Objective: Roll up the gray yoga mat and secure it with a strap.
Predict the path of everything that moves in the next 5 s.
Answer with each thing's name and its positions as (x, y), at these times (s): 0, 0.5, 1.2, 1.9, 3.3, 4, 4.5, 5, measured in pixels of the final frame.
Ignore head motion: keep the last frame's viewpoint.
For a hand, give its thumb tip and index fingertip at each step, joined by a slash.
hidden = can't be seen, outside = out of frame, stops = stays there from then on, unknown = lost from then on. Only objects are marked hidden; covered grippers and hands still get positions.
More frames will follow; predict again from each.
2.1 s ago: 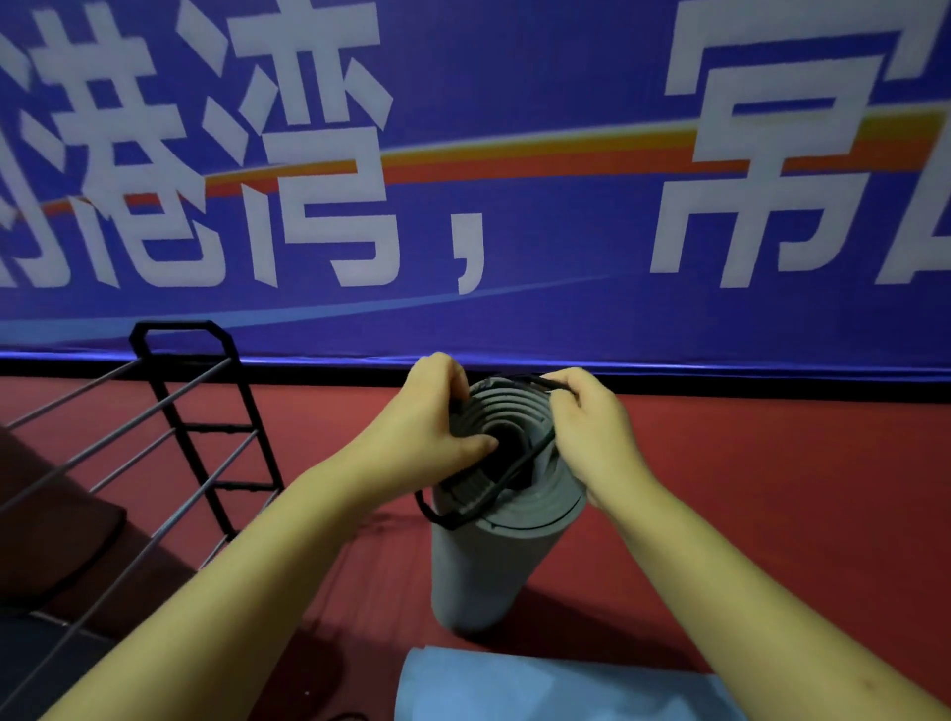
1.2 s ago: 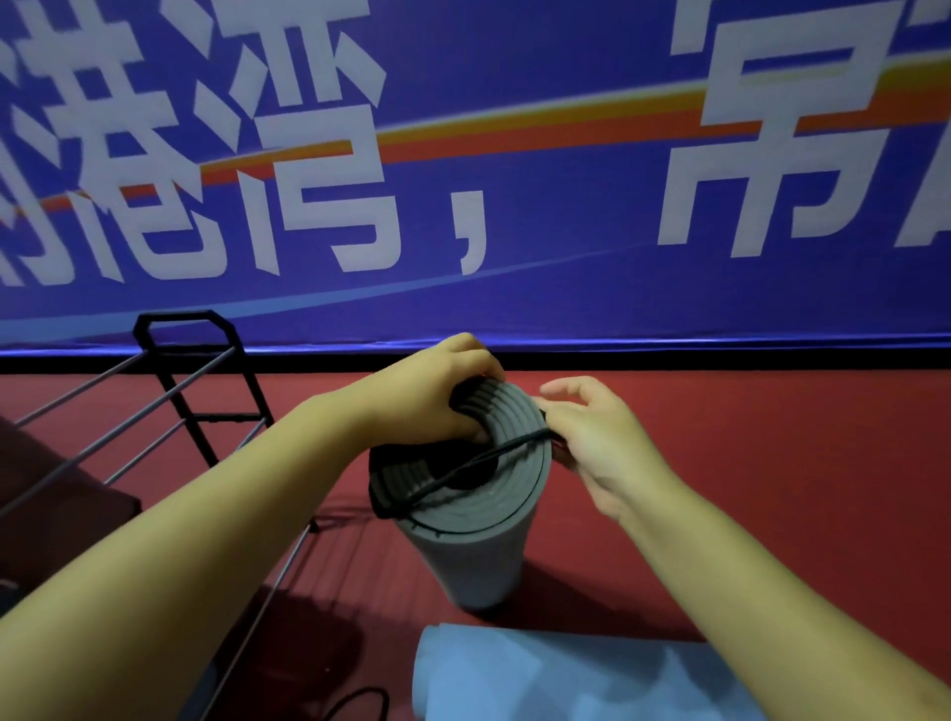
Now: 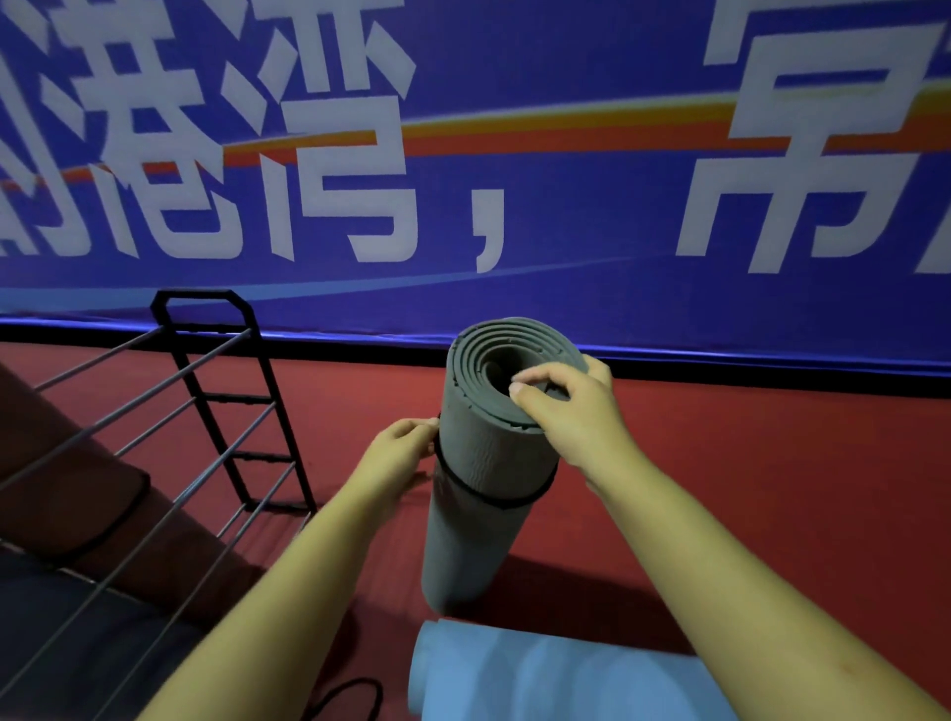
gray yoga mat: (490, 461) (479, 469) (432, 484) (439, 492) outside outside outside outside
black elastic strap: (490, 501) (471, 541) (437, 560) (451, 579) hidden hidden outside hidden
left hand: (439, 428)/(447, 429) (403, 524)/(402, 533) (388, 415)/(350, 338) (390, 441)/(366, 378) outside outside outside outside
right hand: (510, 387)/(510, 380) (524, 400)/(535, 417) (484, 520)/(483, 515) (507, 526)/(500, 538) outside outside outside outside

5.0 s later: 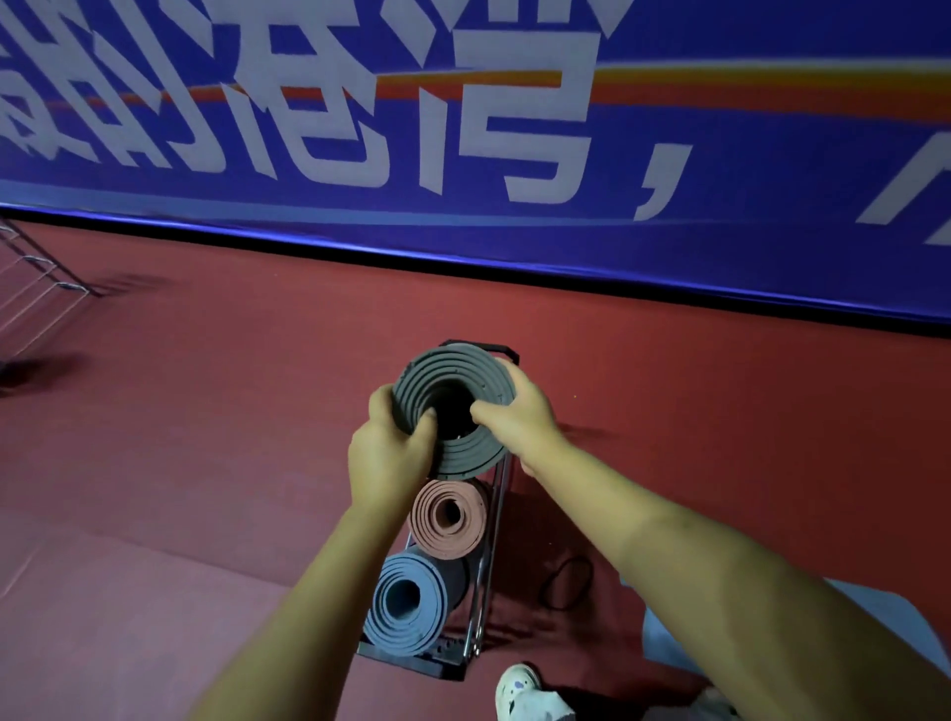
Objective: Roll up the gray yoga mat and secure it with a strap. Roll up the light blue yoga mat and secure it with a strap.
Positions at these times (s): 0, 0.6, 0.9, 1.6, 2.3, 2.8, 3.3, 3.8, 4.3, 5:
gray yoga mat: (453, 412) (459, 431) (462, 439) (474, 435) (425, 433) stops
light blue yoga mat: (825, 617) (825, 617) (825, 617) (825, 617) (825, 617) (794, 633) (794, 583) (798, 537) (761, 494) (756, 539)
left hand: (425, 405)/(395, 385) (441, 430)/(420, 419) (449, 439)/(430, 431) (469, 450)/(444, 427) (785, 591)/(742, 571) (723, 635)/(656, 616) (687, 525)/(654, 512) (674, 519)/(670, 515) (708, 525)/(687, 511) (713, 616)/(693, 597)
right hand: (469, 408)/(478, 363) (465, 429)/(481, 394) (473, 437)/(489, 407) (492, 456)/(517, 421) (890, 671)/(898, 663) (822, 674)/(806, 689) (840, 626)/(810, 620) (863, 574)/(845, 562) (790, 542)/(792, 540) (776, 657)/(781, 639)

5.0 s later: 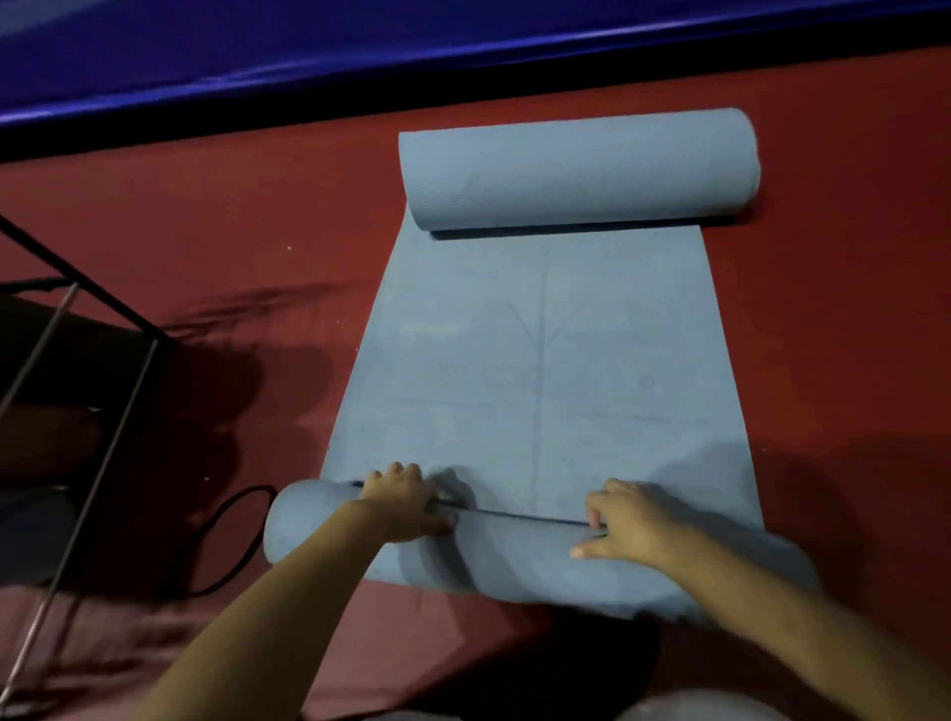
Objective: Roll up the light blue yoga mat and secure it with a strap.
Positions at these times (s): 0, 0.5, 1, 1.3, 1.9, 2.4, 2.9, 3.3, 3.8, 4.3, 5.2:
light blue yoga mat: (547, 364) (549, 374) (601, 489) (623, 637) (609, 564) (605, 614) (606, 656) (596, 612) (596, 600) (603, 600) (595, 571)
left hand: (452, 517)/(432, 494) (444, 526)/(402, 511) outside unknown
right hand: (567, 560)/(589, 522) (582, 550)/(588, 509) outside unknown

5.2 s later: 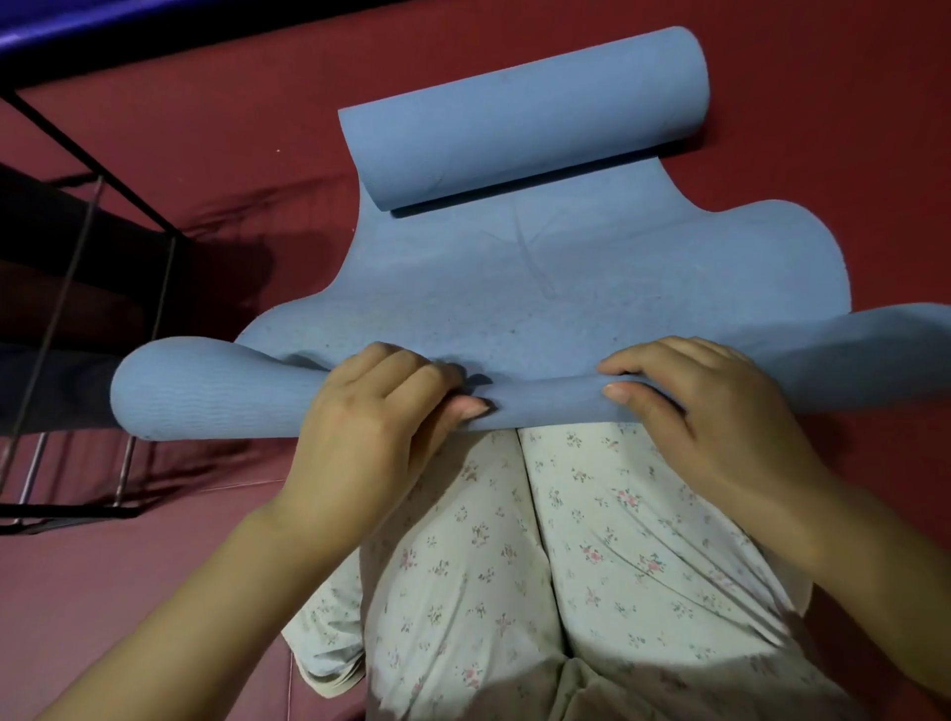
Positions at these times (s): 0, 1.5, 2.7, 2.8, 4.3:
light blue yoga mat: (532, 271) (522, 239) (533, 229) (533, 227) (550, 323)
left hand: (478, 391)/(456, 375) (467, 394)/(430, 338) (466, 364)/(440, 311) (472, 371)/(444, 309) (476, 479)/(503, 446)
right hand: (607, 378)/(596, 371) (583, 328)/(577, 317) (559, 319)/(567, 302) (556, 304)/(561, 290) (628, 514)/(614, 432)

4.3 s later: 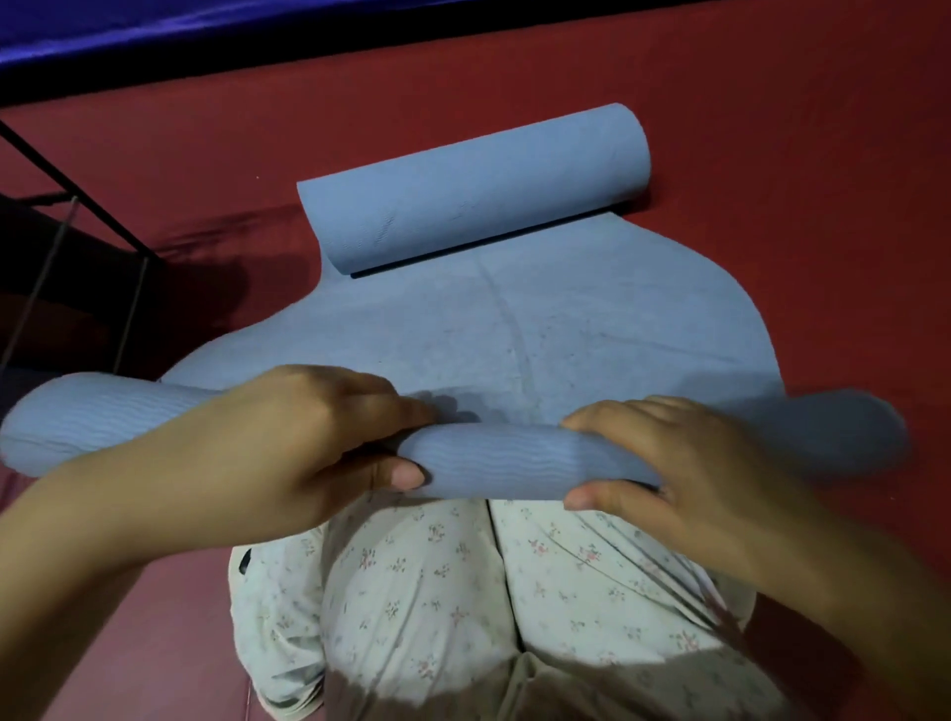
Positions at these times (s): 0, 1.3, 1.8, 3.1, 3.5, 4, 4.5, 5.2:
light blue yoga mat: (498, 334) (491, 326) (489, 319) (485, 287) (487, 282) (483, 277) (471, 264) (489, 281)
left hand: (430, 470)/(456, 442) (435, 407)/(436, 404) (469, 473)/(429, 406) (465, 331)/(439, 331) (460, 315)/(435, 325) (461, 375)/(441, 303) (461, 338)/(438, 289) (438, 370)/(428, 303)
right hand: (563, 500)/(557, 433) (543, 457)/(532, 428) (532, 461)/(524, 411) (507, 412)/(516, 346) (492, 373)/(499, 313) (494, 338)/(501, 309) (492, 320)/(489, 265) (501, 374)/(511, 297)

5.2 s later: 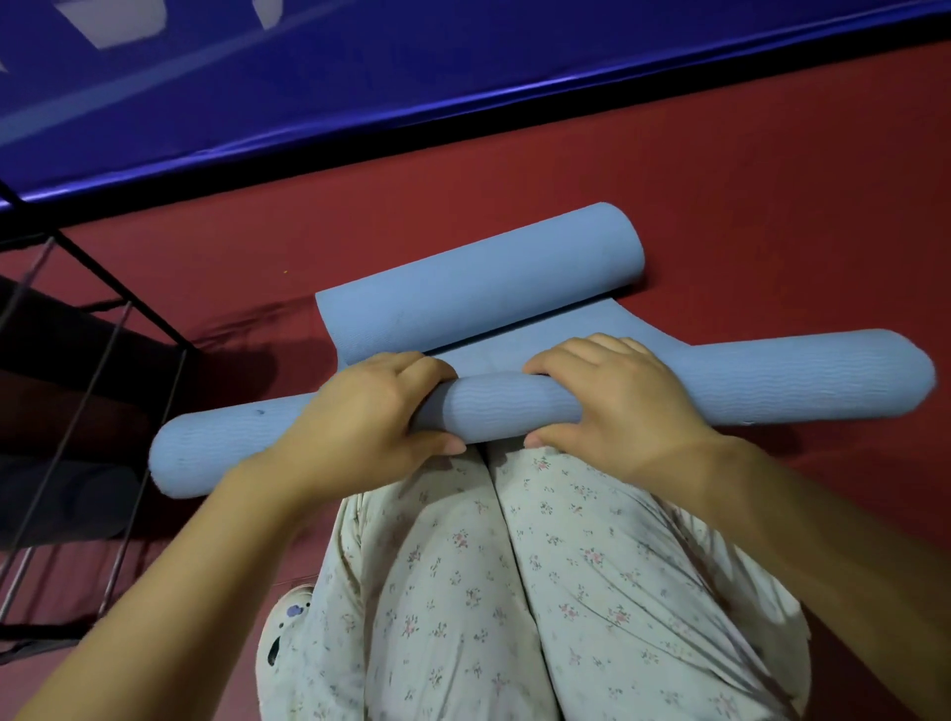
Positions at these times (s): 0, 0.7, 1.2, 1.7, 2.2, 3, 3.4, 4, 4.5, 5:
light blue yoga mat: (505, 364) (525, 454) (504, 443) (509, 439) (506, 423) (504, 389) (500, 382) (486, 371) (486, 367) (492, 438)
left hand: (465, 447)/(452, 386) (495, 582)/(490, 508) (486, 504)/(482, 439) (486, 457)/(477, 392) (515, 505)/(468, 435) (492, 393)/(471, 385) (481, 400)/(453, 379) (450, 452)/(435, 380) (451, 428)/(432, 374) (438, 533)/(414, 444)
right hand: (522, 447)/(525, 376) (557, 581)/(545, 499) (552, 531)/(537, 470) (537, 538)/(525, 458) (528, 480)/(514, 429) (515, 451)/(504, 356) (514, 435)/(502, 369) (505, 395)/(499, 350) (531, 431)/(518, 341) (539, 505)/(526, 386)

